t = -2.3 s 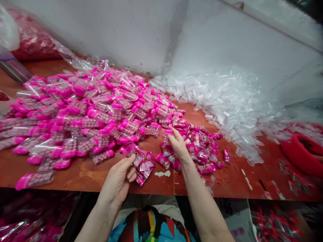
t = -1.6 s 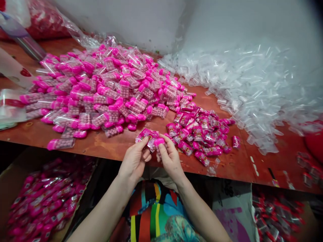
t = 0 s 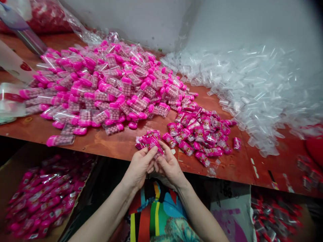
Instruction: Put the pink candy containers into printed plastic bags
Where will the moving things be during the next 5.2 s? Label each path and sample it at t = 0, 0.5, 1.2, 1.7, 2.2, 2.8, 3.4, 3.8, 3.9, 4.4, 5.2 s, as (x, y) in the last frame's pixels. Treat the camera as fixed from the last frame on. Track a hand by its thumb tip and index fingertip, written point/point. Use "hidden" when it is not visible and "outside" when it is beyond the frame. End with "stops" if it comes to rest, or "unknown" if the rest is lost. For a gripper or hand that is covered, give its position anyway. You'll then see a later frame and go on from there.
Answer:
pink-capped candy container: hidden hidden hidden hidden hidden (169, 110) (160, 140) (159, 142) (159, 143) (170, 146) (163, 148)
pink printed plastic bag: hidden hidden (155, 138) (154, 133) (149, 130) (142, 125) (144, 130) (148, 130) (148, 131) (149, 133) (154, 133)
right hand: (158, 156)/(157, 141) (200, 133)/(184, 128) (161, 144)/(158, 138) (157, 138)/(157, 143) (153, 132)/(153, 139) (165, 112)/(169, 105) (164, 141)/(164, 133) (159, 150)/(161, 139) (159, 150)/(161, 142) (175, 143)/(164, 149) (158, 153)/(165, 141)

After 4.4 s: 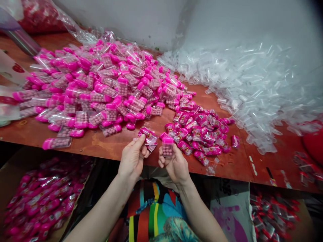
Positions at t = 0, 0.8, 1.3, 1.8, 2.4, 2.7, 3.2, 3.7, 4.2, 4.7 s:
pink-capped candy container: (168, 147) (160, 148) (160, 148) (157, 146) (159, 144) (169, 144) hidden hidden hidden hidden
pink printed plastic bag: (146, 134) (151, 134) (151, 137) (152, 139) (158, 144) (169, 144) hidden hidden hidden hidden
left hand: (147, 136)/(144, 142) (151, 136)/(150, 144) (157, 140)/(156, 149) (158, 143)/(158, 152) (165, 150)/(163, 159) (174, 159)/(173, 154) (148, 149)/(151, 143) (149, 139)/(149, 140) (147, 139)/(143, 146) (150, 141)/(149, 145)
right hand: (173, 143)/(162, 149) (156, 153)/(163, 141) (157, 152)/(162, 139) (156, 151)/(159, 137) (164, 151)/(160, 145) (174, 147)/(170, 143) (150, 141)/(148, 135) (153, 141)/(149, 132) (156, 136)/(155, 129) (150, 138)/(149, 136)

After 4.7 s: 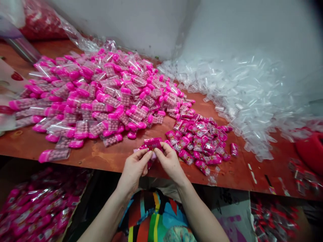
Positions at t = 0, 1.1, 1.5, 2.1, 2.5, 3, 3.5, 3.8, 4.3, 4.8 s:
pink-capped candy container: (155, 120) (154, 119) (154, 148) (161, 154) (165, 161) (159, 162) (160, 164) (170, 158) (175, 152) (175, 156)
pink printed plastic bag: (153, 144) (140, 138) (142, 139) (148, 147) (146, 143) (148, 144) (147, 144) (150, 146) (160, 152) (160, 155)
left hand: (155, 153)/(153, 156) (139, 137)/(137, 143) (140, 140)/(138, 146) (148, 147)/(147, 156) (150, 148)/(150, 158) (150, 149)/(152, 160) (150, 150)/(150, 158) (151, 151)/(150, 158) (158, 155)/(159, 161) (156, 154)/(152, 160)
right hand: (154, 149)/(153, 146) (155, 123)/(152, 115) (155, 147)/(152, 145) (161, 155)/(158, 151) (164, 164)/(161, 156) (160, 169)/(157, 159) (161, 170)/(157, 163) (168, 162)/(167, 158) (166, 156)/(169, 148) (166, 160)/(169, 154)

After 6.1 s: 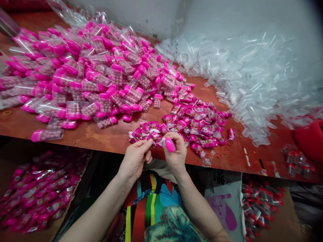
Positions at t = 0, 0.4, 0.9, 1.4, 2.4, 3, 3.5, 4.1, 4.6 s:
pink-capped candy container: (170, 145) (165, 144) (158, 146) (156, 150) (151, 138) (169, 134) hidden hidden hidden
pink printed plastic bag: (156, 139) (150, 134) (150, 133) (152, 136) (150, 136) (169, 134) hidden hidden hidden
pink printed plastic bag: hidden hidden hidden hidden hidden hidden hidden (146, 129) (142, 119)
left hand: (154, 140)/(152, 145) (146, 135)/(143, 141) (148, 135)/(149, 141) (153, 139)/(154, 148) (156, 142)/(156, 153) (166, 150)/(169, 149) (149, 141)/(152, 135) (144, 130)/(139, 140) (146, 121)/(142, 133)
right hand: (164, 142)/(165, 141) (168, 139)/(166, 139) (160, 143)/(160, 136) (158, 145)/(154, 134) (156, 146)/(157, 133) (177, 135)/(173, 136) (157, 135)/(154, 127) (155, 132)/(150, 125) (148, 121)/(146, 117)

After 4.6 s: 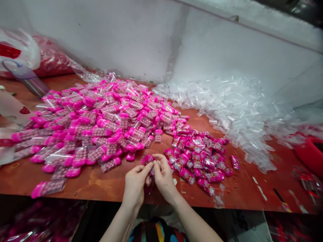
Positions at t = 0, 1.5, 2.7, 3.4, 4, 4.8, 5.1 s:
pink-capped candy container: (158, 136) (158, 178) (157, 179) (158, 176) (155, 181) (158, 180) (158, 184)
pink printed plastic bag: (149, 160) (145, 166) (150, 167) (152, 169) (150, 171) stops
left hand: (153, 162)/(149, 175) (146, 170)/(146, 180) (154, 171)/(157, 181) (159, 176)/(160, 183) (154, 174)/(155, 185) (159, 177)/(157, 188) (159, 177)/(158, 187)
right hand: (154, 161)/(152, 157) (161, 175)/(158, 169) (159, 181)/(160, 173) (158, 186)/(159, 168) (155, 192)/(157, 173) (157, 192)/(158, 171) (157, 195)/(158, 172)

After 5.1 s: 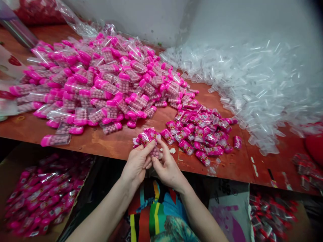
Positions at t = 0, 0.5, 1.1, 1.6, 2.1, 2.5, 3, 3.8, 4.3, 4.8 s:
pink-capped candy container: (155, 149) (155, 145) (163, 143) hidden hidden hidden hidden hidden hidden hidden
pink printed plastic bag: (150, 138) (154, 143) (163, 143) hidden hidden hidden hidden hidden hidden hidden
pink-capped candy container: hidden hidden hidden hidden hidden (165, 125) (161, 139) (153, 144) (154, 145) (150, 155)
pink printed plastic bag: hidden hidden hidden hidden hidden hidden (142, 147) (141, 148) (142, 151) (124, 146)
left hand: (156, 142)/(155, 151) (162, 152)/(160, 160) (168, 146)/(166, 155) (155, 143)/(158, 137) (150, 147)/(154, 142) (149, 149)/(151, 141) (133, 147)/(130, 143) (142, 149)/(140, 144) (136, 150)/(135, 151) (114, 142)/(112, 142)
right hand: (153, 157)/(157, 139) (160, 156)/(159, 140) (163, 152)/(164, 138) (188, 124)/(176, 120) (150, 113)/(153, 107) (162, 129)/(162, 122) (158, 143)/(158, 134) (150, 146)/(149, 139) (153, 148)/(152, 140) (150, 158)/(146, 149)

